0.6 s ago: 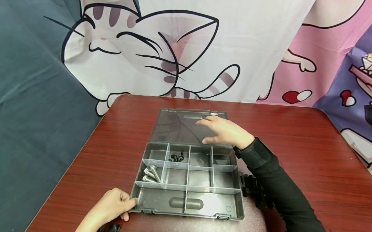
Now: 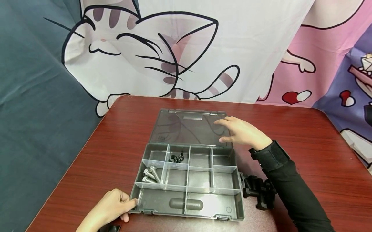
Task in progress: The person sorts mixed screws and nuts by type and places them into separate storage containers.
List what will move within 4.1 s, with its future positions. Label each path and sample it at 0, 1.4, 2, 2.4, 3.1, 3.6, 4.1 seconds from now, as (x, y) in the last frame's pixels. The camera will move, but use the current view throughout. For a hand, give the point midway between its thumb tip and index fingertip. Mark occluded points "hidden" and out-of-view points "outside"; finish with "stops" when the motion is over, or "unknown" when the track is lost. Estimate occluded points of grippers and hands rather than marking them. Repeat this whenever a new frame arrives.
small black screw: hidden hidden (261, 150) (262, 150) (261, 149) (259, 144) (252, 137)
right hand: (213, 133) (253, 147) (256, 152) (257, 152) (257, 150) (256, 146) (249, 139)

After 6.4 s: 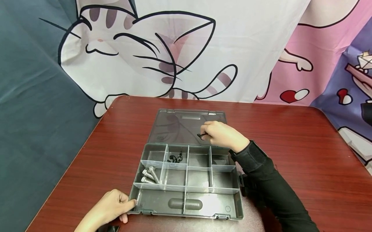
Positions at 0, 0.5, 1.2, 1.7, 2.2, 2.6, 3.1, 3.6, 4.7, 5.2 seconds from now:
small black screw: (202, 135) (192, 139) (174, 146) (173, 147) (173, 156) (173, 156) hidden hidden hidden hidden
right hand: (199, 138) (190, 141) (172, 148) (170, 149) (169, 150) (172, 148) (184, 145) (199, 143) (230, 147) (239, 161)

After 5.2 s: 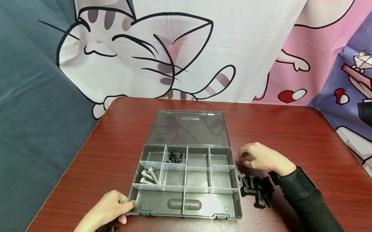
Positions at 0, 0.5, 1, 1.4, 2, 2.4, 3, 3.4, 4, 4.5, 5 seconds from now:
black hex bolt: (245, 182) (245, 182) (245, 181) (245, 181) (245, 180) (244, 179) (244, 173) (244, 164) (233, 161) (225, 166) (220, 173)
right hand: (237, 161) (237, 172) (238, 177) (239, 178) (238, 178) (238, 177) (237, 170) (236, 162) (225, 160) (218, 164) (212, 171)

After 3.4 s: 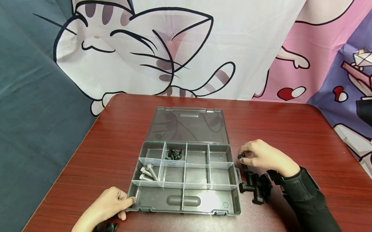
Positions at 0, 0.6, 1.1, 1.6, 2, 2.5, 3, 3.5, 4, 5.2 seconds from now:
black hex bolt: (243, 161) (232, 159) (224, 163) (219, 170) (219, 170) (215, 175) stops
right hand: (235, 159) (224, 157) (217, 161) (211, 168) (211, 169) (210, 163) (218, 161) (232, 161) (241, 173) (243, 180)

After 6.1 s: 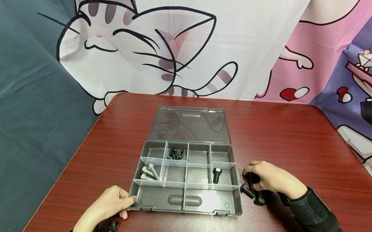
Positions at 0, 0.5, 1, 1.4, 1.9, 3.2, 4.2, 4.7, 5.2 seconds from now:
black hex bolt: (252, 179) (254, 174) (251, 172) (244, 171) (231, 170) (221, 178) stops
right hand: (244, 182) (246, 175) (243, 172) (236, 171) (224, 170) (226, 164) (247, 180) (250, 183) (250, 182)

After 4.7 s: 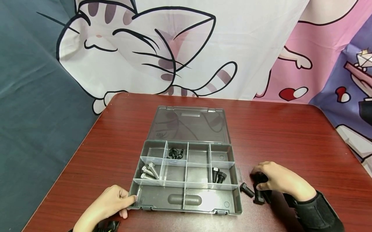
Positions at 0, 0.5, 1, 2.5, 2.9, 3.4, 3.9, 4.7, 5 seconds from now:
black hex bolt: (258, 179) (257, 178) (257, 171) (234, 166) (231, 168) (228, 177) stops
right hand: (249, 182) (249, 181) (249, 173) (227, 167) (224, 169) (224, 163) (231, 162) (239, 177) (239, 179)

